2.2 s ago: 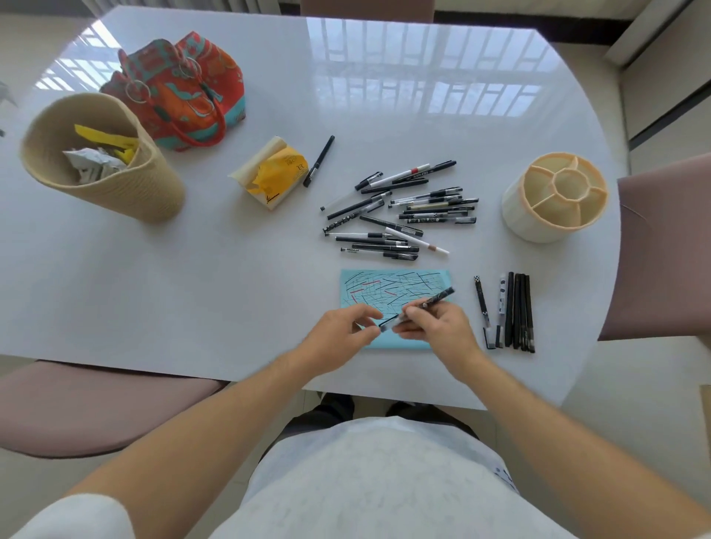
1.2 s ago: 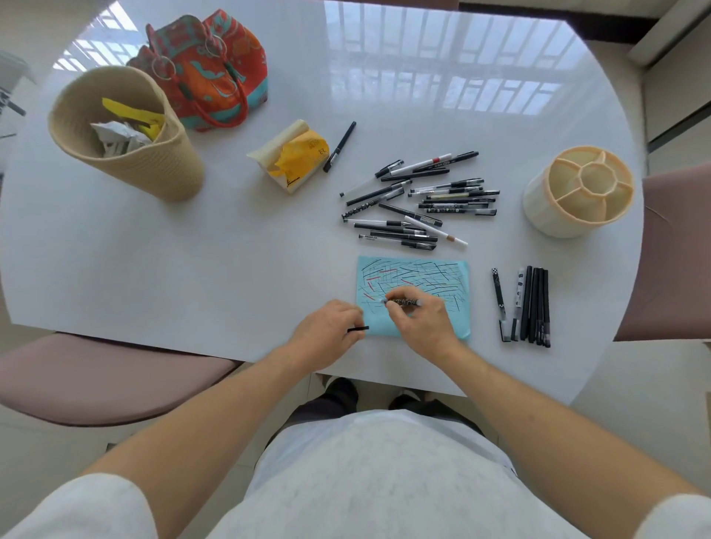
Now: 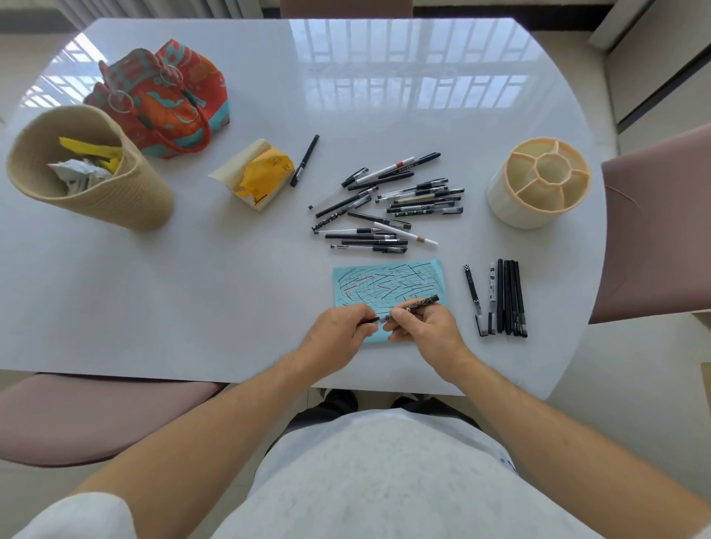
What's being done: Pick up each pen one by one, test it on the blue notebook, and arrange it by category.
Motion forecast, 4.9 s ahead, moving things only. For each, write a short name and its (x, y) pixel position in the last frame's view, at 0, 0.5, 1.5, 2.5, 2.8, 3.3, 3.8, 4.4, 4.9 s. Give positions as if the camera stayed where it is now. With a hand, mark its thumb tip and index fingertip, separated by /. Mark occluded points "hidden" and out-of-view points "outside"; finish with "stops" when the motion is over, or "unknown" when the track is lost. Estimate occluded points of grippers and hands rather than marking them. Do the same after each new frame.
black patterned pen: (409, 309) (468, 292) hidden (460, 289) stops
white pen: (405, 233) (405, 233) (430, 260) (407, 298) (386, 311) (411, 305) (409, 316) (460, 286) hidden
left hand: (371, 323)/(369, 324) (356, 326)/(357, 307) (346, 323)/(351, 308) (339, 328)/(336, 334) (347, 336)/(345, 336) (350, 331)/(347, 334) (372, 328)/(371, 335) (356, 324)/(355, 304) (345, 335)/(347, 312)
right hand: (395, 310)/(391, 314) (460, 294)/(465, 287) (422, 275)/(419, 273) (396, 302)/(391, 301) (375, 313)/(369, 312) (400, 307)/(397, 310) (396, 317)/(394, 319) (457, 287)/(457, 283) (419, 261)/(417, 254)

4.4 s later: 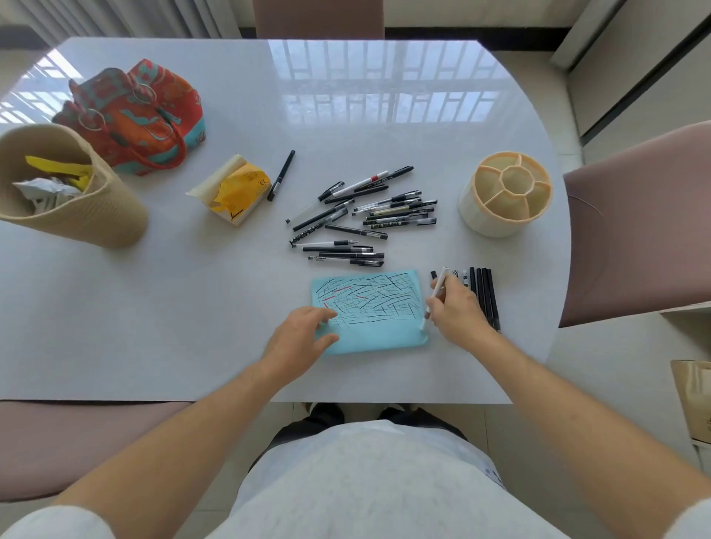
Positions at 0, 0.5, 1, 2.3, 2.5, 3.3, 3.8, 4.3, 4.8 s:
white pen: (435, 295) hidden hidden (420, 300) stops
clear pen with black grip: (347, 260) (347, 260) (342, 257) (345, 324) (346, 325) (374, 312) (369, 307) (334, 298) (239, 297)
left hand: (334, 336)/(334, 316) (325, 348)/(326, 324) (315, 338)/(316, 321) (316, 356)/(319, 352) (317, 355)/(319, 351) (323, 338)/(325, 335) (321, 330)/(325, 327) (297, 322)/(301, 322) (231, 328)/(224, 331)
right hand: (433, 295)/(433, 292) (395, 271)/(393, 265) (361, 265)/(354, 255) (332, 328)/(323, 325) (334, 330)/(328, 331) (362, 316)/(357, 318) (357, 309)/(354, 311) (320, 300)/(323, 315) (374, 257)/(365, 251)

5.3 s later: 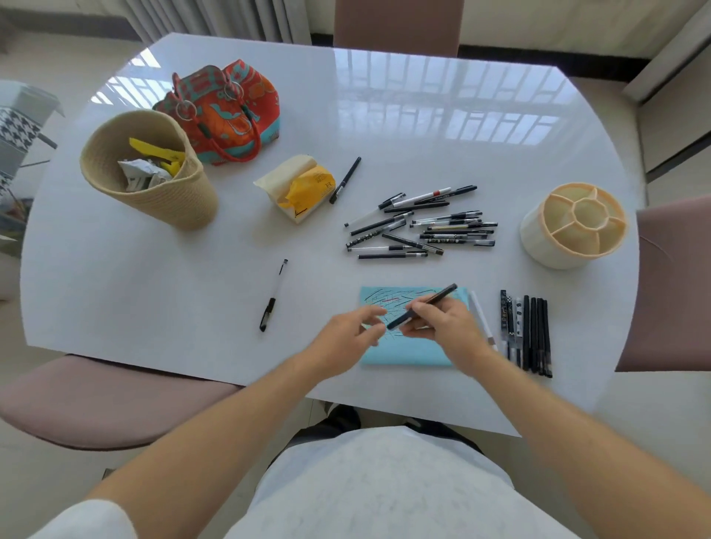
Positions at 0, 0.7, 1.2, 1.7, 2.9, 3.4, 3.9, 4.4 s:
black pen: (422, 307) (422, 328) (385, 333) (432, 333) (506, 327) (503, 305) (492, 320) (492, 320)
black pen: (412, 243) (412, 243) (412, 243) (412, 243) (412, 243) (412, 243) (401, 241) (433, 283)
left hand: (382, 327)/(388, 318) (368, 360)/(366, 355) (366, 366)/(362, 360) (366, 352)/(365, 348) (407, 347)/(406, 327) (366, 359)/(370, 329) (351, 349)/(353, 323) (371, 327)/(373, 314)
right hand: (412, 308)/(409, 312) (411, 330)/(405, 326) (379, 337)/(375, 333) (419, 335)/(416, 333) (462, 321)/(460, 319) (483, 319)/(485, 307) (428, 243)/(416, 236) (428, 287)/(427, 284)

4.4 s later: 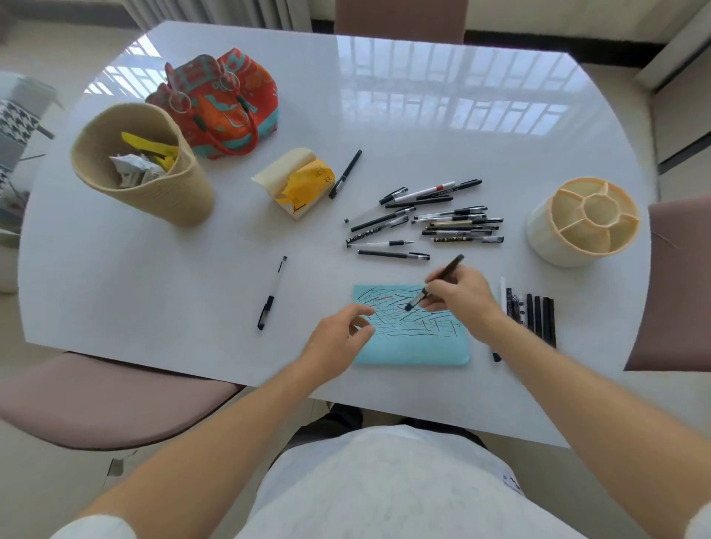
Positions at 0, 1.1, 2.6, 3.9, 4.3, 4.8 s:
black pen: (434, 282) (421, 337) (484, 320) (493, 321) stops
black pen: (393, 255) (393, 255) (393, 255) (428, 310) (444, 327) (434, 338)
left hand: (370, 327)/(373, 314) (360, 360)/(357, 359) (383, 342)/(383, 322) (395, 336)/(402, 335) (403, 336)/(390, 342) (369, 357)/(366, 354)
right hand: (429, 286)/(428, 283) (410, 339)/(405, 332) (479, 313)/(481, 312) (411, 317)/(409, 320) (435, 322)/(428, 335) (422, 340)/(416, 335)

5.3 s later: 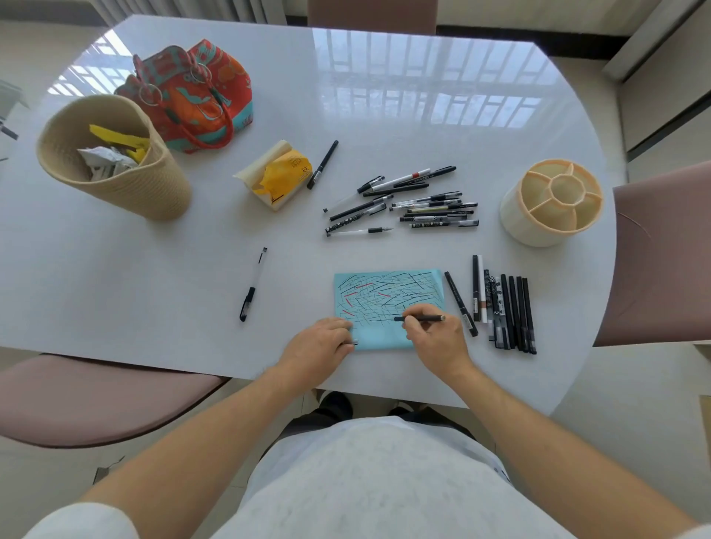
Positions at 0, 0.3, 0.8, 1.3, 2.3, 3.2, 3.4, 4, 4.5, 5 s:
black pen: (420, 318) (423, 318) (419, 312) (442, 285) (469, 282) stops
black pen with white pattern: (444, 224) (444, 224) (444, 224) (444, 224) (430, 227) (469, 304) (443, 308) (408, 313) (431, 313) (425, 315)
left hand: (351, 341)/(349, 342) (360, 333)/(357, 335) (376, 328)/(372, 331) (374, 320)/(375, 307) (330, 331)/(342, 315) (371, 326)/(366, 333) (356, 333)/(353, 333) (361, 344)/(357, 340) (369, 333)/(366, 327) (383, 328)/(380, 335)
right hand: (410, 320)/(403, 321) (413, 319)/(408, 319) (397, 316)/(393, 321) (429, 287)/(425, 293) (462, 232)/(449, 226) (436, 307)/(429, 315) (422, 313)/(418, 314) (394, 319)/(390, 315) (417, 317)/(410, 317) (413, 317)/(411, 323)

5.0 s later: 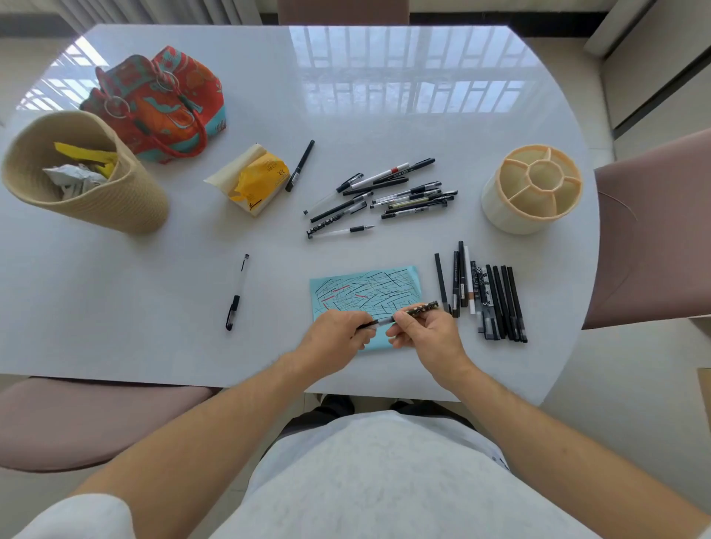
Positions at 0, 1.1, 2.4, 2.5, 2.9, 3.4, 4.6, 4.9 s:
black pen with white pattern: (404, 315) (412, 281) (412, 281) (412, 281) (412, 281) (412, 281) (412, 281) (440, 269)
black and clear pen: (414, 211) (405, 212) (430, 301) (442, 293) (402, 316) (417, 310) (418, 294) (452, 308)
left hand: (369, 328)/(367, 335) (321, 328)/(330, 316) (359, 331)/(355, 337) (338, 333)/(335, 335) (348, 339)/(347, 338) (349, 337)/(348, 335) (344, 339)/(345, 308) (332, 346)/(339, 311)
right hand: (398, 315)/(396, 321) (426, 225)/(422, 215) (417, 299)/(409, 309) (432, 291)/(423, 300) (391, 321)/(384, 315) (408, 316)/(399, 313) (418, 288)/(415, 293) (442, 290)/(449, 291)

